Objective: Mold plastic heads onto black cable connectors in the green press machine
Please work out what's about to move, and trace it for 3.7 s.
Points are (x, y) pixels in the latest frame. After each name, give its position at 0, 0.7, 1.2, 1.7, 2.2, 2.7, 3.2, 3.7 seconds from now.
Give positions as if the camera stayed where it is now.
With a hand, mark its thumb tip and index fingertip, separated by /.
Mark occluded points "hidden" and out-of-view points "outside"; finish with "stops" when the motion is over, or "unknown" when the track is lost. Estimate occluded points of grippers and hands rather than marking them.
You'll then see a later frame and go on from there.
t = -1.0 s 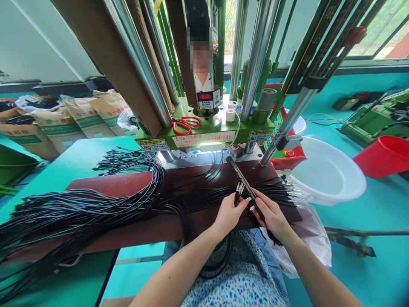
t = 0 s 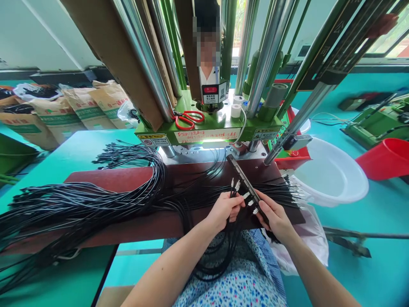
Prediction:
metal connector holder bar: (248, 186) (249, 185) (243, 187) (245, 186) (244, 190) (240, 189) (241, 188) (244, 187)
left hand: (247, 196)/(243, 204) (228, 181)/(230, 187) (239, 189)/(236, 198) (223, 181)/(224, 188) (230, 187)/(230, 198) (230, 185)/(229, 196) (232, 189)/(226, 194) (230, 183)/(230, 194)
right hand: (259, 200)/(252, 189) (259, 199)/(253, 189) (255, 202)/(248, 191) (257, 202)/(251, 191) (256, 203)/(249, 193) (252, 206)/(246, 193) (255, 202)/(248, 193) (258, 202)/(250, 193)

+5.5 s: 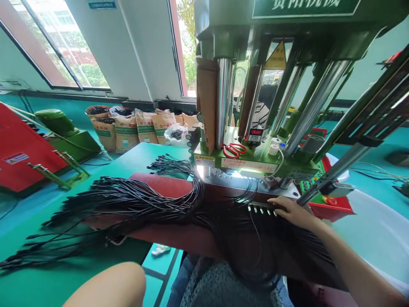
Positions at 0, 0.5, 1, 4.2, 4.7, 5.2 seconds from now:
metal connector holder bar: hidden hidden hidden hidden (245, 167) (244, 175)
bunch of black cables with metal plugs: (257, 243) (249, 238) (248, 236) (257, 232) stops
bunch of black cables with molded heads: (245, 196) (245, 196) (245, 196) (249, 187) (255, 193) (251, 218)
right hand: (276, 209)/(267, 202) (287, 217)/(277, 208) (282, 212)/(275, 207) unknown

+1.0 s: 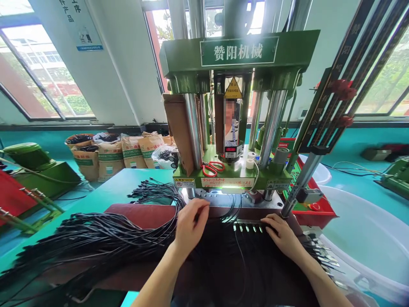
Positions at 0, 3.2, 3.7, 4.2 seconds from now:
metal connector holder bar: hidden hidden (228, 182) (228, 191)
bunch of black cables with metal plugs: (243, 258) (252, 251) stops
bunch of black cables with molded heads: (231, 211) (232, 204) (238, 210) (232, 238)
left hand: (208, 204)/(208, 200) (234, 186)/(235, 184) (243, 198)/(246, 201) (243, 237)/(243, 246)

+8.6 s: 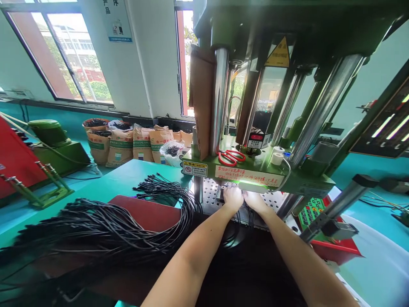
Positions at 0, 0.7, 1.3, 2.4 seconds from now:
right hand: (239, 191)/(240, 188) (244, 191)/(243, 190) (237, 188)/(240, 186) (245, 194)/(244, 195)

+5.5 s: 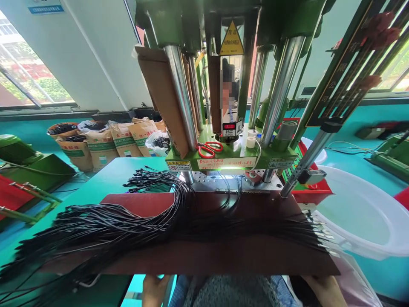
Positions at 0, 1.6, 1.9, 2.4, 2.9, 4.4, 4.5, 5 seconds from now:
metal connector holder bar: hidden hidden hidden hidden hidden (261, 213) (265, 219) (273, 219)
bunch of black cables with metal plugs: hidden (262, 221) (264, 197) (280, 215) (278, 271) (251, 280) (255, 287) (260, 289)
left hand: (169, 263)/(166, 262) (259, 220)/(257, 218) (253, 204)/(250, 204) (260, 221)/(256, 225) (286, 276)/(290, 286) (260, 226)/(256, 233) (269, 232)/(264, 240) (283, 241)/(276, 249)
right hand: (303, 267)/(303, 261) outside/(311, 277) (300, 290)/(283, 265) (327, 206)/(315, 195) (269, 255)/(253, 249) (275, 230)/(268, 227) (277, 234)/(267, 226) (283, 230)/(272, 220)

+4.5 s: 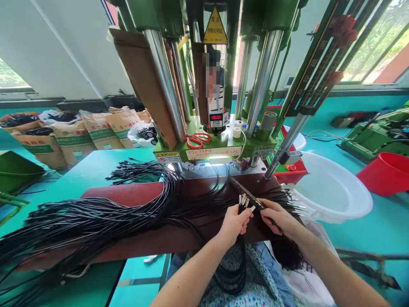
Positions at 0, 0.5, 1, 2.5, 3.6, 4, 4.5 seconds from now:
metal connector holder bar: (251, 198) (257, 197) (261, 196) (253, 196) (249, 197) (250, 201) (244, 199)
left hand: (253, 206)/(250, 214) (265, 213)/(259, 221) (253, 201)/(252, 205) (256, 204)/(251, 214) (246, 205)/(247, 210) (242, 201)/(241, 209) (241, 201)/(240, 208)
right hand: (260, 209)/(253, 203) (265, 204)/(257, 198) (268, 205)/(261, 197) (264, 210)/(257, 201) (261, 211)/(253, 203) stops

